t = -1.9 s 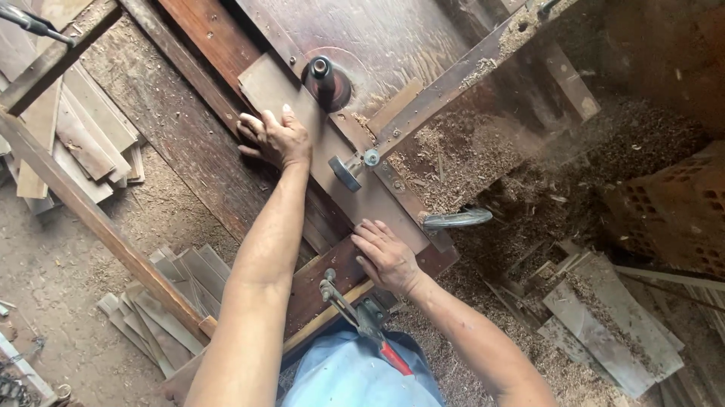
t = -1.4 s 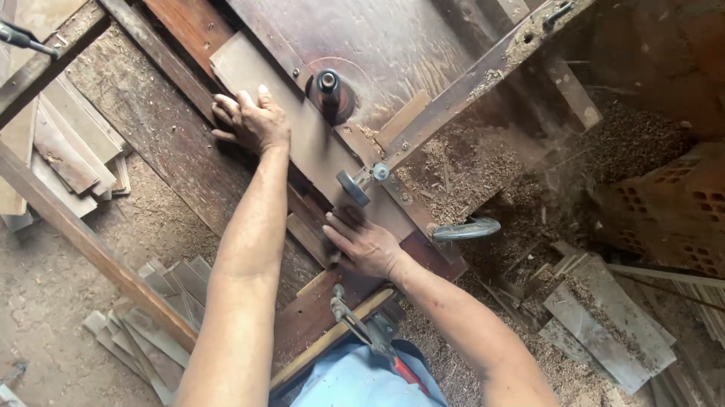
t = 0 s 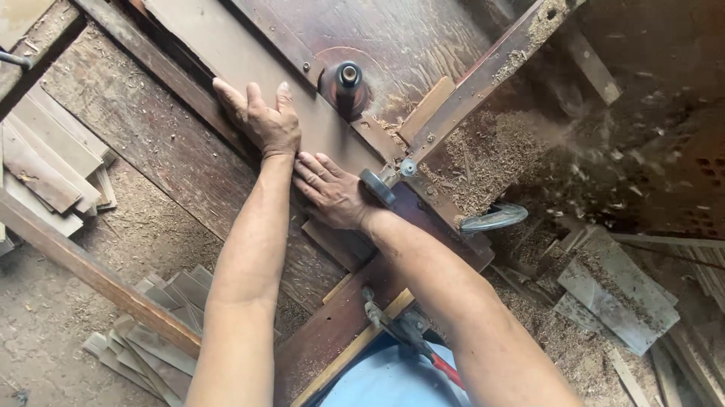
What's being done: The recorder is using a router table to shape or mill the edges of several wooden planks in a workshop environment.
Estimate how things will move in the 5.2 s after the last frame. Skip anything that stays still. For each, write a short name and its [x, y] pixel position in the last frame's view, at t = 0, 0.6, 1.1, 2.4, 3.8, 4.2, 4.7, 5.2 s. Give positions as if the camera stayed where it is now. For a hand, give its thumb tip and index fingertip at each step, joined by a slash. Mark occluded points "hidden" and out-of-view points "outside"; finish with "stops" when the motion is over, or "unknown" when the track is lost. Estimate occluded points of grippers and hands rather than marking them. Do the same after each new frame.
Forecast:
smooth pale wooden plank: [266, 88] [222, 53] [205, 30] [219, 187] outside [201, 390] [168, 368] [168, 368]
toggle clamp with red handle: [410, 331] [410, 331] [410, 331] [410, 331] [420, 373] [418, 349] [408, 360] [384, 351]
left hand: [285, 82]/[258, 85] [237, 43]/[214, 45] [209, 22]/[187, 22] [299, 270]/[275, 275] outside outside outside [307, 389]/[290, 389]
right hand: [309, 209]/[293, 173] [274, 182]/[251, 134] [254, 166]/[227, 109] [479, 381]/[477, 350] outside [430, 387]/[429, 381] [421, 390]/[419, 378] outside/[422, 385]

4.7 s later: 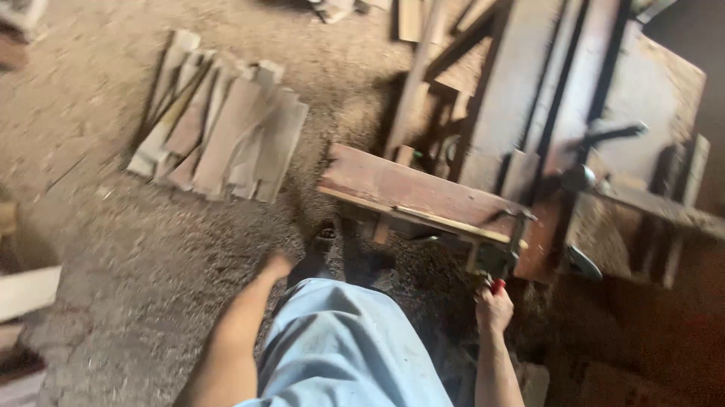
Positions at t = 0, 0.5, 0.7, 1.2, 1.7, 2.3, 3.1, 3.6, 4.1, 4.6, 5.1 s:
wooden plank with a dark knot and chipped edge: outside outside outside outside [502, 389] [533, 367] [462, 349] [440, 282] [414, 169] [472, 150] [502, 140]
toggle clamp with red handle: [501, 258] [512, 230] [510, 207] [510, 207] [510, 207] [510, 207] [510, 207] [510, 207] [516, 233] [535, 226] [539, 221]
left hand: [287, 260]/[281, 255] [334, 218]/[316, 205] [384, 243]/[369, 227] [418, 257]/[404, 252] [451, 267]/[440, 260] [512, 370]/[512, 356] [429, 328]/[428, 325] [387, 286]/[378, 286] [393, 178]/[366, 186] [465, 131]/[439, 126] [493, 118]/[470, 108]
right hand: [484, 284]/[484, 280] [489, 289]/[487, 282] [458, 327]/[458, 324] [512, 384]/[523, 392] [498, 381]/[503, 385] [530, 387]/[536, 377] [457, 355]/[463, 354] [456, 364]/[456, 365] [553, 287]/[558, 264] [590, 249]/[585, 234] [573, 209]/[591, 193]

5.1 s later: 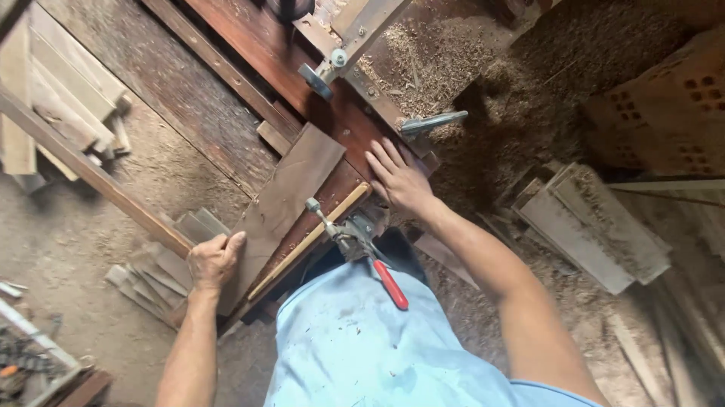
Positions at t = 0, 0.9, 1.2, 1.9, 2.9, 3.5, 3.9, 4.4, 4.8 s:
wooden plank with a dark knot and chipped edge: [275, 215] [300, 202] [300, 206] [253, 171] [203, 102] [198, 96] [195, 89] stops
wooden sliding carriage: [289, 237] [289, 237] [289, 237] [210, 239] [161, 186] stops
toggle clamp with red handle: [357, 241] [350, 243] [346, 242] [223, 95] stops
left hand: [243, 235]/[226, 253] [283, 204]/[270, 216] [286, 212]/[271, 215] [272, 214]/[250, 192] [225, 158]/[205, 124] [219, 154]/[201, 114] [215, 148]/[197, 107] [211, 142]/[192, 114] [209, 139]/[190, 107]
right hand: [373, 184]/[369, 152] [369, 292]/[373, 250] [368, 279]/[378, 270] [276, 165]/[272, 122] [220, 96]/[215, 51] [215, 89]/[209, 45] [214, 83]/[208, 39] stops

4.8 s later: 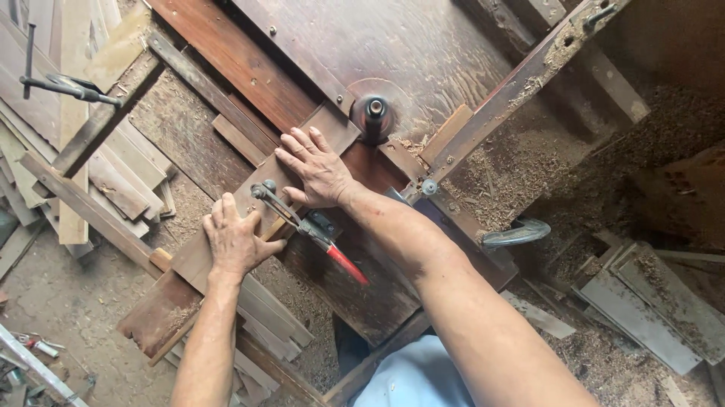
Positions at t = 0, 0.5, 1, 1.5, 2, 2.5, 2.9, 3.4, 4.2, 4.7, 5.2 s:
wooden plank with a dark knot and chipped edge: [266, 198] [242, 184] [236, 195] [262, 353] [548, 374] [508, 291] [497, 273] [468, 250] [431, 200] [411, 183] [391, 169]
wooden sliding carriage: [217, 271] [195, 250] [193, 271] [348, 344] [385, 361] stops
toggle clamp with red handle: [315, 230] [292, 216] [302, 233] [433, 339] [474, 357] stops
left hand: [281, 245]/[261, 214] [268, 223]/[241, 198] [243, 216]/[208, 213] [262, 387]/[262, 378] outside outside [422, 240]/[391, 236] [399, 184]/[373, 195] [369, 139]/[346, 154] [347, 120]/[318, 133] [333, 102]/[300, 113]
right hand: [289, 193]/[280, 150] [298, 234]/[307, 215] [316, 256]/[321, 249] [465, 399]/[460, 374] outside [575, 356]/[559, 348] [575, 346]/[603, 334] [518, 337]/[510, 324] [483, 298]/[479, 280] [457, 287]/[451, 265] [435, 266]/[416, 244]

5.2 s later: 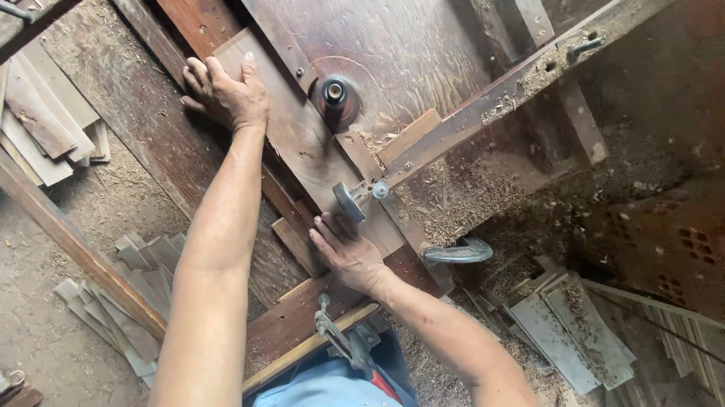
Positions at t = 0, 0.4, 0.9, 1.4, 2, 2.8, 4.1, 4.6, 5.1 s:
wooden plank with a dark knot and chipped edge: [308, 145] [291, 118] [277, 92] [273, 82] [240, 38] [189, 94] [190, 206] [272, 344] [280, 329]
toggle clamp with red handle: [355, 347] [355, 347] [355, 347] [355, 347] [355, 347] hidden [359, 355] [359, 352] [352, 329]
left hand: [249, 55]/[211, 59] [231, 28]/[199, 35] [244, 34]/[213, 31] [290, 105]/[268, 104] [244, 49]/[224, 52] [210, 165]/[191, 162] [237, 292]/[231, 288] outside outside
right hand: [331, 255]/[314, 230] [313, 233]/[297, 215] [304, 216]/[290, 195] [293, 200]/[284, 176] [249, 169]/[238, 132] [199, 323]/[184, 292] [366, 396]/[364, 374] [342, 397]/[350, 377] [337, 373]/[346, 366]

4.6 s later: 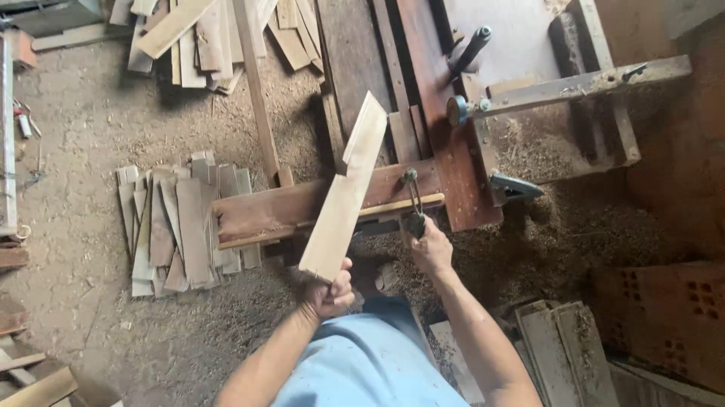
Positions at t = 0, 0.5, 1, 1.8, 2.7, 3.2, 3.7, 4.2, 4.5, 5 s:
wooden plank with a dark knot and chipped edge: [346, 187] [334, 207] [257, 202] [147, 234] [147, 234] hidden hidden hidden hidden hidden
pinkish wooden plank: [451, 353] [451, 353] [451, 353] [451, 353] [451, 353] [451, 353] [505, 325] [482, 350] [417, 339] [483, 366]
pale wooden plank flecked with sawdust: [457, 352] [457, 352] [457, 352] [457, 352] [457, 352] [457, 352] [500, 342] [497, 366] [530, 355] [583, 371]
toggle clamp with red handle: [416, 222] [409, 213] [426, 210] [418, 176] stops
left hand: [326, 260]/[343, 262] [274, 277]/[286, 273] [215, 326]/[228, 301] [232, 363]/[215, 369] [343, 308]/[337, 302] [439, 310]/[438, 306] [454, 296]/[455, 291] [435, 343]/[432, 333] [373, 346]/[370, 342] [426, 396]/[423, 388]
right hand: [404, 230]/[415, 217] [396, 224]/[404, 225] [402, 224]/[419, 225] [406, 386]/[416, 379] [419, 398]/[421, 396] [478, 369]/[483, 369] [517, 352]/[539, 349] [518, 377]/[513, 378] [548, 381]/[544, 390] [530, 389]/[529, 377]

